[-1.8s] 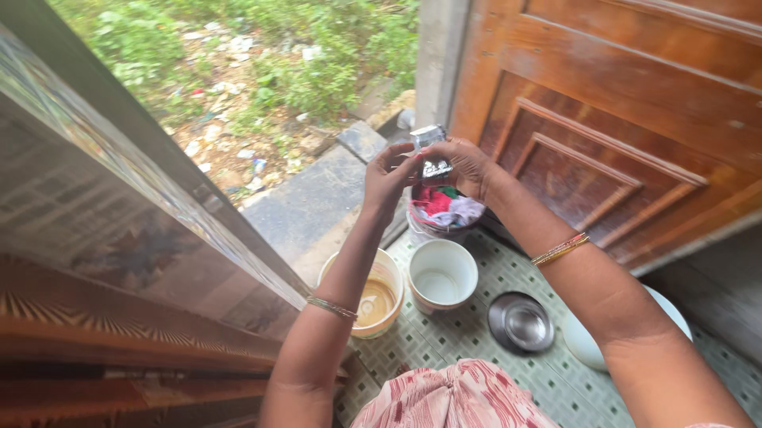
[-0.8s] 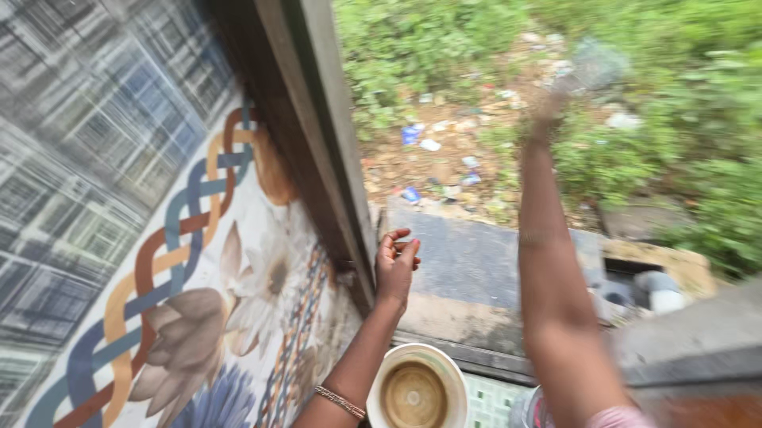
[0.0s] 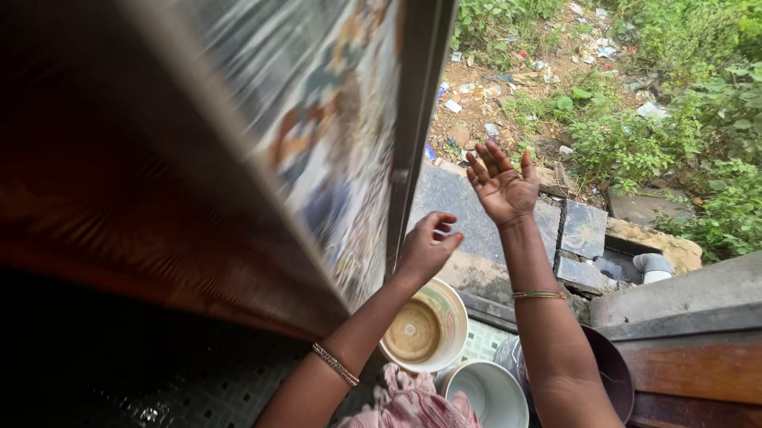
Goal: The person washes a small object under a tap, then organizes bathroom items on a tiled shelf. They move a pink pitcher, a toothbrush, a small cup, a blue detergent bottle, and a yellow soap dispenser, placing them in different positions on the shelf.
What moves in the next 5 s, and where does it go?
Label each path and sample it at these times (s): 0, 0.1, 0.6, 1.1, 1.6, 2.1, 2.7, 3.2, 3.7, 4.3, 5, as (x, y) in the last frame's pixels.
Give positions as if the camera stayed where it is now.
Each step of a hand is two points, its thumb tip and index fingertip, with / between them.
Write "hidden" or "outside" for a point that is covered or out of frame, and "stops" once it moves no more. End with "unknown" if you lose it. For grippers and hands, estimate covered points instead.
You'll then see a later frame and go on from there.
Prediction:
left hand: (461, 235)/(453, 221) (464, 263)/(459, 246) (326, 345)/(325, 315) (106, 408)/(107, 387) outside outside outside outside outside outside outside
right hand: (532, 151)/(492, 145) (526, 164)/(489, 156) (421, 282)/(414, 293) (72, 359)/(64, 360) outside outside outside outside outside outside outside

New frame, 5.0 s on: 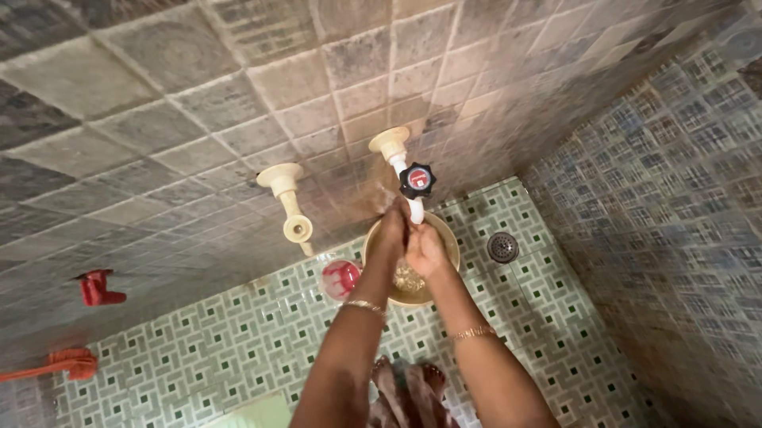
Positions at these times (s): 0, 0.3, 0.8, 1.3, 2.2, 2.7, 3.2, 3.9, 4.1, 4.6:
left hand: (398, 198)/(414, 202) (421, 209)/(430, 215) (402, 205)/(403, 198) (400, 200)/(402, 197) (387, 208)/(383, 198) (425, 185)/(414, 165) (434, 196)/(429, 166) (424, 214)/(402, 177) (348, 286)/(327, 258) (336, 310)/(333, 298)
right hand: (416, 220)/(404, 212) (421, 202)/(409, 205) (406, 207)/(398, 207) (403, 219)/(400, 218) (405, 202)/(401, 203) (404, 207)/(406, 215) (411, 205)/(403, 205) (402, 218)/(401, 214) (407, 249)/(403, 244) (347, 307)/(338, 294)

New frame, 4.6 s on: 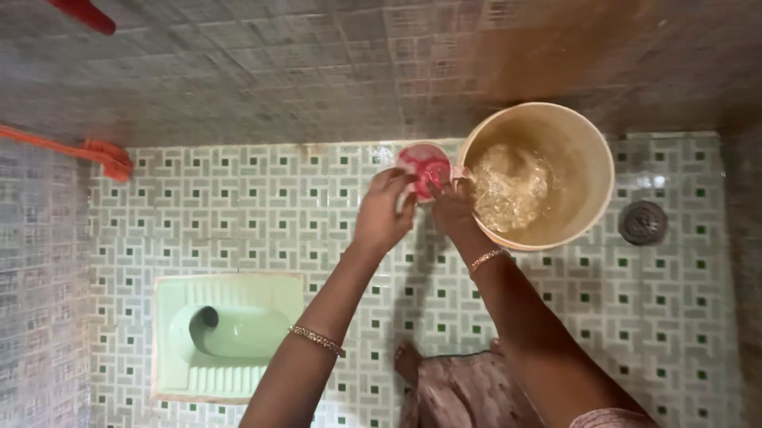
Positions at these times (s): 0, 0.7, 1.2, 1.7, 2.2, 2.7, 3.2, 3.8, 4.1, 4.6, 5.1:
pink plastic pitcher: (424, 170) (519, 180) (492, 199) (589, 136) (726, 66) (759, 89) (502, 286) hidden hidden hidden hidden
left hand: (414, 194)/(417, 174) outside unknown
right hand: (418, 205)/(411, 184) (528, 191)/(525, 178) (500, 195)/(501, 186) (554, 172)/(550, 167) (644, 146)/(632, 150) (667, 184)/(649, 176) (525, 317)/(515, 300) unknown

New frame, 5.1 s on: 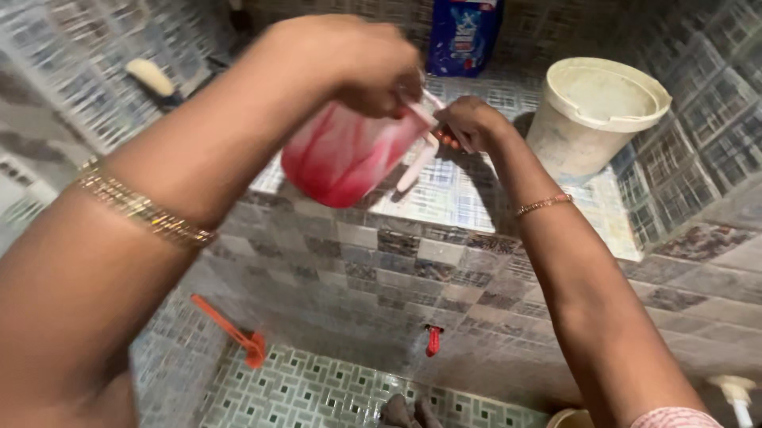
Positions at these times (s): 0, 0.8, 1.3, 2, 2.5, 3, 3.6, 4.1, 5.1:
pink plastic pitcher: (351, 145) (365, 85) (374, 76) (374, 76) (374, 76) (388, 112) (434, 113) (329, 93) (316, 82)
pink and white toothbrush: (450, 121) (505, 101) (553, 184) (609, 145) (604, 143) (598, 132) (604, 179) (591, 130) (687, 48)
cream plastic tub: (593, 119) (593, 119) (581, 112) (483, 77) (479, 55) (479, 55) (479, 55) (479, 55) (601, 104)
left hand: (390, 121)/(407, 102) (366, 94)/(380, 67) (566, 120)/(580, 103) (474, 88)/(487, 72) (404, 92)/(381, 55) (383, 102)/(399, 89) (434, 85)/(452, 74) (331, 81)/(326, 66) (587, 128)/(602, 89)
right hand: (432, 121)/(437, 128) (521, 123)/(521, 109) (570, 221)/(570, 198) (615, 189)/(625, 163) (605, 188)/(613, 161) (574, 175)/(585, 165) (561, 93)/(559, 86) (602, 169)/(610, 159) (679, 94)/(686, 63)

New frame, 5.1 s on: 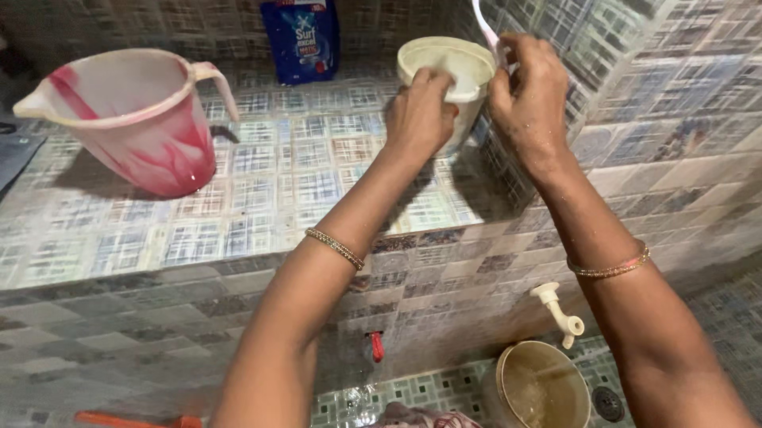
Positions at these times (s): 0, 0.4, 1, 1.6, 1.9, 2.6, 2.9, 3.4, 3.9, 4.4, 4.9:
pink plastic pitcher: (137, 122) (137, 122) (137, 122) (137, 122) (137, 122) (137, 122) (137, 122) (137, 122) (137, 122) (166, 139) (246, 138)
pink and white toothbrush: (492, 38) (336, 83) (279, 103) (273, 89) (289, 92) (323, 122) (316, 89) (442, 189) (417, 181) stops
small clear plastic cup: hidden hidden hidden (380, 50) (349, 116) (365, 134) (363, 132) (363, 132) (363, 132) (347, 132) (356, 91)
left hand: (443, 113)/(444, 75) (340, 82)/(350, 88) (316, 106)/(301, 86) (309, 92)/(293, 69) (317, 90)/(300, 68) (318, 149)/(323, 120) (323, 116)/(320, 77) (427, 199)/(437, 178) (221, 97)/(174, 51) (187, 105)/(168, 97) (288, 107)/(283, 79)
right hand: (502, 70)/(500, 42) (357, 125)/(359, 105) (374, 83)/(393, 65) (385, 66)/(387, 60) (359, 121)/(372, 116) (370, 159)/(385, 129) (369, 146)/(384, 123) (553, 128)/(548, 161) (454, 161)/(459, 159) (349, 148)/(349, 130) (315, 138)/(311, 99)

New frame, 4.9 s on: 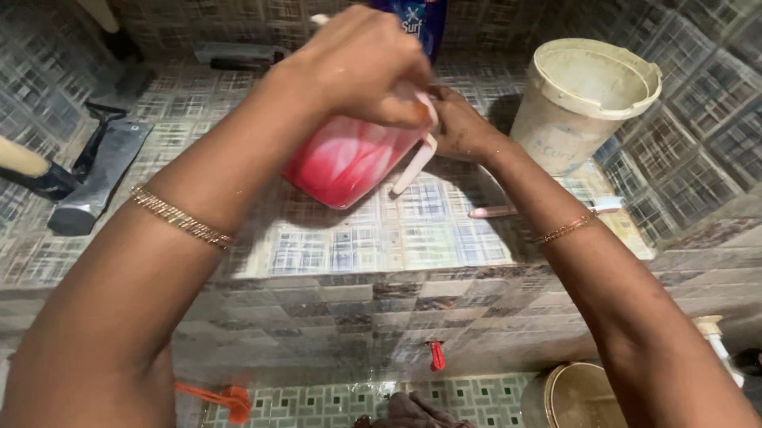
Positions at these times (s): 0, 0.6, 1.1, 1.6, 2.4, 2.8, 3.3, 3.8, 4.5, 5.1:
pink plastic pitcher: (355, 145) (227, 88) (219, 87) stops
cream plastic tub: (583, 107) (583, 107) (583, 107) (583, 107) (583, 107) (583, 107) (583, 107) (562, 52) (515, 21) (520, 26)
small clear plastic cup: (466, 96) (485, 39) (580, 6) (577, 11) (526, 19) (493, 24) (418, 136) (418, 136) (418, 136) (539, 91)
blue Surf Excel detergent pouch: (412, 26) (412, 26) (415, 35) (403, 40) (370, 2) (381, 46) (383, 46) (385, 41) (388, 31) (391, 18)
left hand: (416, 120)/(412, 87) (277, 90)/(271, 24) (431, 15)/outside (419, 10)/outside outside (391, 9)/outside (390, 16)/outside (385, 19)/outside outside (406, 40)/outside
right hand: (415, 144)/(413, 100) (466, 39)/(482, 10) (558, 27)/outside (555, 12)/outside (523, 3)/outside (484, 46)/outside (436, 157)/(458, 64) (571, 68)/(576, 49) (532, 50)/(540, 4) (518, 102)/(541, 97)

